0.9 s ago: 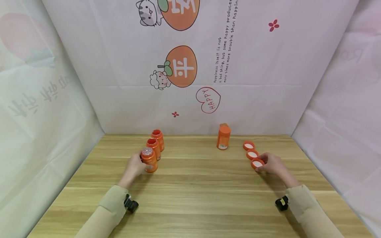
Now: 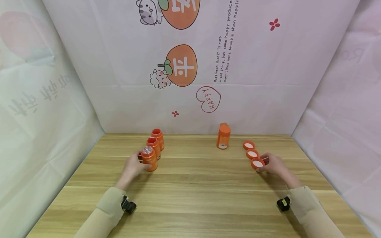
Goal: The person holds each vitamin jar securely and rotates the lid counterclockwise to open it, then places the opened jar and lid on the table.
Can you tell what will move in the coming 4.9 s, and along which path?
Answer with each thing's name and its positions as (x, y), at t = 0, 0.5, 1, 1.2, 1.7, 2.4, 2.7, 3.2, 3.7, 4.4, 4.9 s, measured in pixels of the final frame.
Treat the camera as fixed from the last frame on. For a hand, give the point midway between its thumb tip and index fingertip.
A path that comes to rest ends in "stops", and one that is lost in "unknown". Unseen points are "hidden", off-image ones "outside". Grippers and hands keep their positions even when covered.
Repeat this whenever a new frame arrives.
left hand: (151, 159) (148, 164) (149, 171) (151, 172) (156, 173) (168, 173) (173, 171) (182, 167) (193, 162) (202, 155) (208, 150)
right hand: (262, 164) (268, 167) (269, 173) (266, 175) (262, 175) (249, 171) (243, 168) (237, 165) (234, 162) (231, 159) (230, 157)

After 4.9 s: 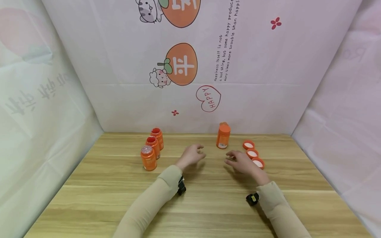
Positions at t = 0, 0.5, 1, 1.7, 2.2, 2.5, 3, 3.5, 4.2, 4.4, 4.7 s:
orange vitamin jar: (223, 139) (223, 139) (223, 139) (223, 139) (223, 138) (224, 139) (224, 139) (223, 139) (217, 141) (215, 142) (212, 144)
orange jar lid: (225, 129) (225, 129) (225, 129) (225, 129) (224, 129) (225, 129) (225, 129) (224, 129) (219, 132) (217, 133) (215, 134)
left hand: (208, 150) (213, 147) (215, 143) (221, 140) (224, 139) (225, 139) (227, 140) (227, 140) (222, 143) (219, 144) (216, 145)

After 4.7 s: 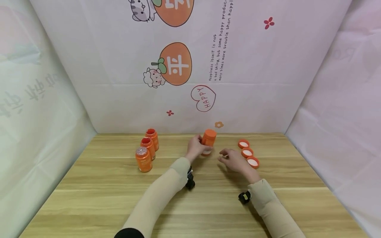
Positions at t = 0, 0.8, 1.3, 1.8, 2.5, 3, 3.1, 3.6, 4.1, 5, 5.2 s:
orange vitamin jar: (208, 143) (204, 146) (202, 147) (201, 149) (200, 153) (198, 155) (197, 156) (195, 160) stops
orange jar lid: (210, 134) (208, 137) (207, 139) (207, 141) (207, 146) (206, 149) (206, 150) (205, 155) stops
left hand: (212, 145) (208, 148) (206, 151) (204, 152) (204, 156) (202, 159) (201, 159) (200, 163) stops
right hand: (223, 156) (219, 154) (217, 151) (216, 147) (213, 144) (210, 146) (209, 147) (205, 151) stops

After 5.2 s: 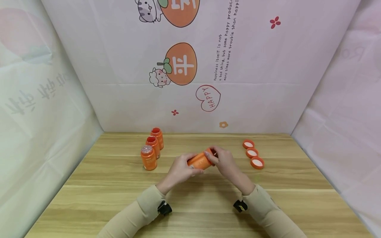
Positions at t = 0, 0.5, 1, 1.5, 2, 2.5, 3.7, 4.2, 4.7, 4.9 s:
right hand: (209, 152) (209, 153) (209, 155) (211, 158) (211, 154) (212, 151) (213, 156) (214, 159) stops

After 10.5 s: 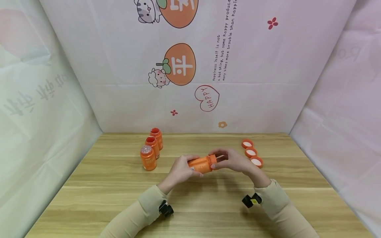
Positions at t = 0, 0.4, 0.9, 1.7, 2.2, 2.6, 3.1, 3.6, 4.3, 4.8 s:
orange vitamin jar: (200, 165) (200, 165) (201, 165) (200, 164) (200, 165) (199, 165) (199, 165) (199, 164) (193, 164) (185, 164)
orange jar lid: (213, 162) (213, 161) (214, 162) (214, 162) (213, 162) (214, 161) (214, 161) (215, 161) (217, 161) (221, 162)
left hand: (206, 167) (206, 167) (206, 167) (206, 166) (207, 166) (206, 167) (206, 166) (205, 166) (198, 166) (191, 165)
right hand: (214, 161) (214, 162) (213, 156) (213, 157) (213, 158) (213, 159) (215, 159) (216, 159) (219, 159) (226, 161)

